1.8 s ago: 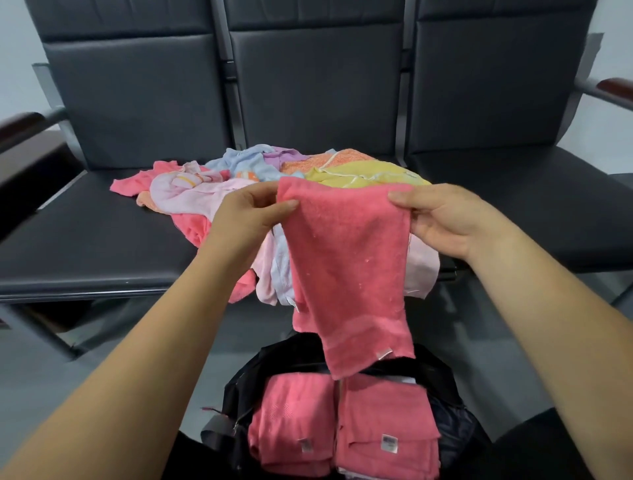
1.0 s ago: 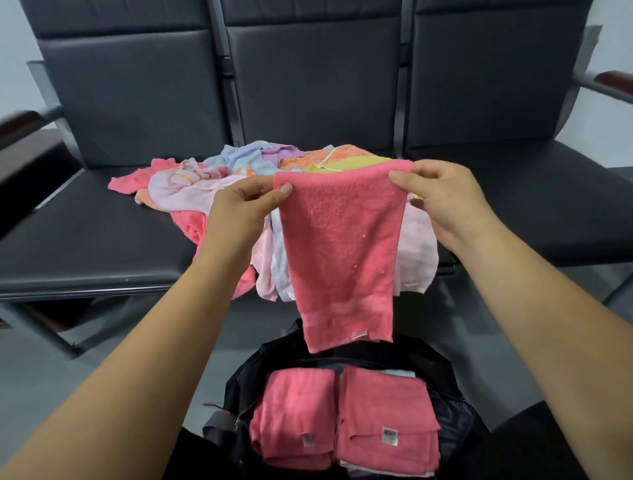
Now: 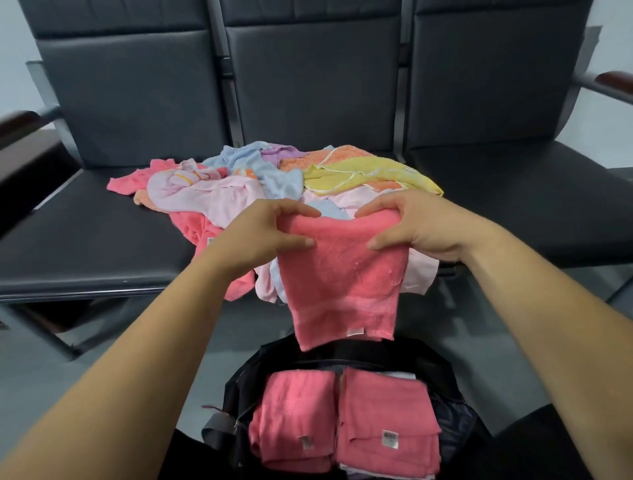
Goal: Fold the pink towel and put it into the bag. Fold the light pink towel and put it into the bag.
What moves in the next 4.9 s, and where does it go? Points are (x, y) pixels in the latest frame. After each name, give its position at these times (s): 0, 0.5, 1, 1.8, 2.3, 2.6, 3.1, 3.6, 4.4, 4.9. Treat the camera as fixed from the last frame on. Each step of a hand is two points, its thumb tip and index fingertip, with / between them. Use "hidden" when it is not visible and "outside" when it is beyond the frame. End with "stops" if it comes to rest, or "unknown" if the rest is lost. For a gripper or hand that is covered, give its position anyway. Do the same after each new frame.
pink towel: (343, 279) (349, 268) (344, 254) (347, 254) (349, 245) (345, 241) (336, 300) (312, 411) (299, 406) (299, 406)
light pink towel: (419, 270) (419, 270) (419, 270) (419, 270) (419, 270) (419, 270) (419, 270) (419, 270) (419, 270) (364, 246)
left hand: (314, 242)/(319, 220) (310, 206)/(302, 206) (312, 221)/(311, 222) (314, 223)/(311, 221) (309, 235)/(303, 208) (302, 210)/(297, 208) (292, 247)/(303, 253) (286, 373)/(278, 381) (272, 325)/(274, 330) (283, 233)/(287, 219)
right hand: (363, 249)/(354, 223) (373, 207)/(367, 193) (372, 223)/(370, 216) (375, 224)/(378, 216) (379, 227)/(378, 192) (378, 209)/(391, 197) (374, 252)/(364, 251) (345, 385)/(346, 381) (324, 312)/(319, 313) (369, 219)/(376, 207)

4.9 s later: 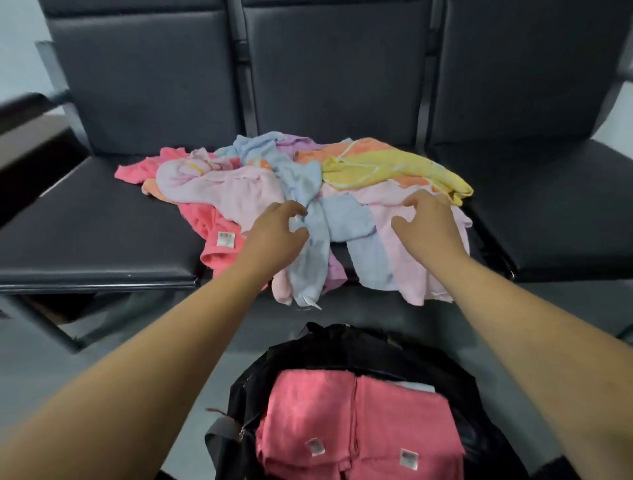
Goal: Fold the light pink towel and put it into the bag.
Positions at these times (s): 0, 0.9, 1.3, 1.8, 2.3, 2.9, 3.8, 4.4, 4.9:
light pink towel: (410, 247) (402, 221) (372, 264) (372, 338) (395, 341) (378, 285) (356, 296) (374, 317) (357, 344)
left hand: (302, 229)/(306, 214) (372, 211)/(373, 207) (402, 247)/(398, 234) (339, 229)/(338, 221) (331, 218)/(366, 258) (350, 211)/(350, 218) (258, 233)/(239, 244) (302, 248)/(323, 244) (341, 258)/(334, 268)
right hand: (397, 216)/(404, 204) (392, 252)/(394, 256) (390, 204)/(370, 217) (367, 228)/(364, 254) (363, 271)/(347, 260) (376, 207)/(366, 202) (434, 218)/(445, 222) (413, 223)/(414, 214) (334, 273)/(342, 270)

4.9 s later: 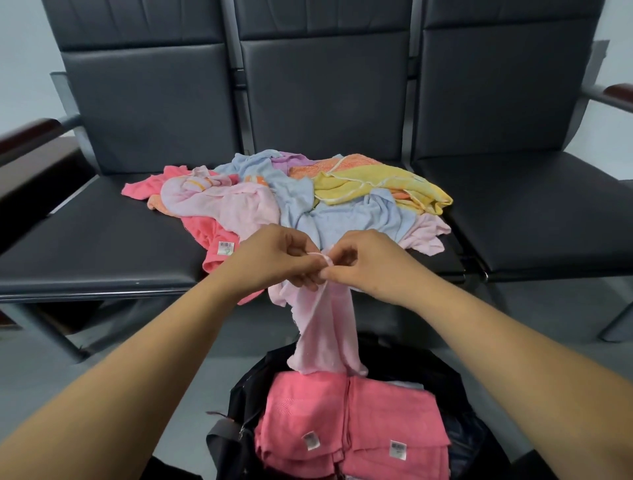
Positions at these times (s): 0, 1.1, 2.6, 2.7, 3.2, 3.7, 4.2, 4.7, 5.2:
light pink towel: (326, 319) (332, 270) (354, 246) (366, 250) (361, 275) (364, 274) (387, 253) (364, 283) (350, 246)
left hand: (325, 261)/(320, 270) (273, 195)/(273, 192) (358, 213)/(356, 201) (350, 221)/(343, 226) (342, 138)/(364, 148) (340, 178)/(356, 188) (367, 230)/(362, 245) (336, 203)/(345, 198) (308, 185)/(321, 179)
right hand: (319, 274)/(327, 272) (392, 200)/(404, 195) outside (439, 28)/(437, 20) (421, 144)/(374, 184) (377, 188)/(357, 191) (386, 171)/(374, 179) (407, 203)/(402, 203) (411, 181)/(400, 177)

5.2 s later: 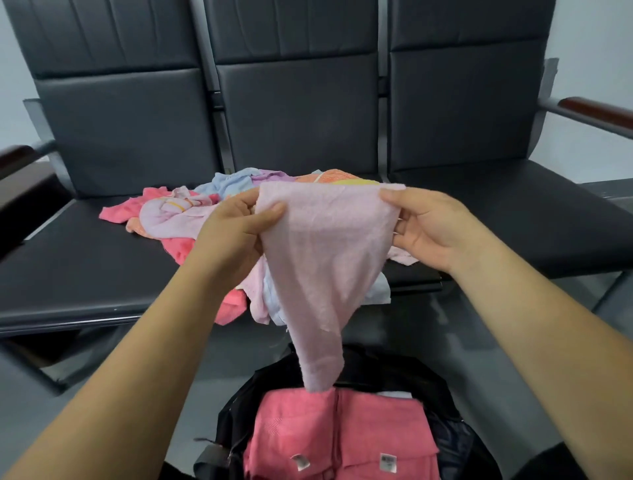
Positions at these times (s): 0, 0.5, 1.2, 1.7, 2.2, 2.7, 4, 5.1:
light pink towel: (324, 262) (336, 289) (334, 287) (335, 283) (331, 250) (340, 319) (350, 296) (366, 353)
left hand: (281, 206)/(293, 199) (287, 215)/(295, 214) (280, 219)/(285, 213) (279, 202)/(277, 213) (298, 229)/(277, 165) (306, 262)/(308, 241) (304, 235)/(306, 233) (325, 314)/(320, 323)
right hand: (378, 197)/(369, 194) (376, 210)/(361, 210) (387, 208)/(384, 205) (382, 208)/(365, 207) (377, 196)/(379, 159) (361, 241)/(356, 232) (377, 246)/(375, 221) (388, 328)/(386, 320)

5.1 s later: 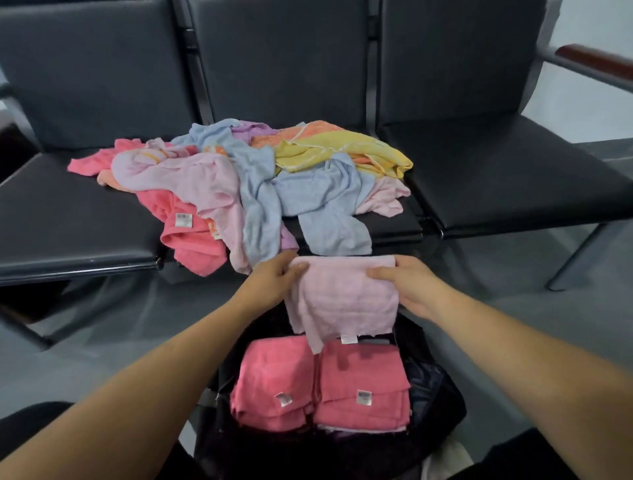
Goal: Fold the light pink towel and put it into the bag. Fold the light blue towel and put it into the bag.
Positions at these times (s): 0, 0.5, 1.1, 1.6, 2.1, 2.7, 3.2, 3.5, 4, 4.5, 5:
light pink towel: (343, 297) (356, 381) stops
light blue towel: (257, 188) (257, 188) (257, 188) (266, 191) (260, 187) (287, 226) (273, 245) (282, 256) (291, 277) (308, 263) (295, 298)
left hand: (305, 263)/(300, 272) (322, 329)/(310, 330) (264, 208)/(259, 205) (267, 184)/(269, 183) (283, 205)/(289, 224) (302, 217)/(302, 218) (261, 209)/(269, 212) (270, 226)/(290, 236) (240, 232)/(251, 211) (269, 215)/(279, 179) (256, 247)/(247, 243)
right hand: (368, 276)/(365, 270) (383, 341)/(390, 340) (331, 230)/(339, 216) (276, 179)/(262, 202) (281, 207)/(265, 210) (299, 184)/(286, 215) (277, 238)/(274, 238) (280, 218)/(277, 211) (312, 187)/(300, 203) (298, 242)/(278, 228) (324, 219)/(368, 202)

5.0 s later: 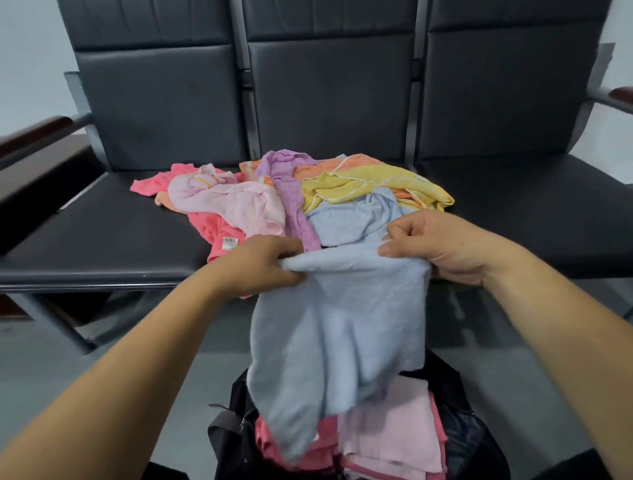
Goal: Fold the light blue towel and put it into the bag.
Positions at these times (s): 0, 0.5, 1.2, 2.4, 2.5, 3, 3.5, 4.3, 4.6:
light blue towel: (336, 332) (336, 335) (323, 311) (345, 330) (344, 330) (358, 314) (360, 286) (346, 193) (342, 212)
left hand: (301, 277)/(294, 274) (332, 282)/(335, 272) (332, 253)/(323, 261) (331, 270)/(322, 276) (334, 274)/(322, 281) (310, 298)/(296, 300) (316, 195)/(305, 211) outside outside
right hand: (373, 257)/(420, 244) (335, 294)/(321, 279) (351, 241)/(350, 247) (324, 299)/(340, 287) (326, 296)/(344, 291) (393, 249)/(398, 253) (415, 201)/(417, 198) outside outside

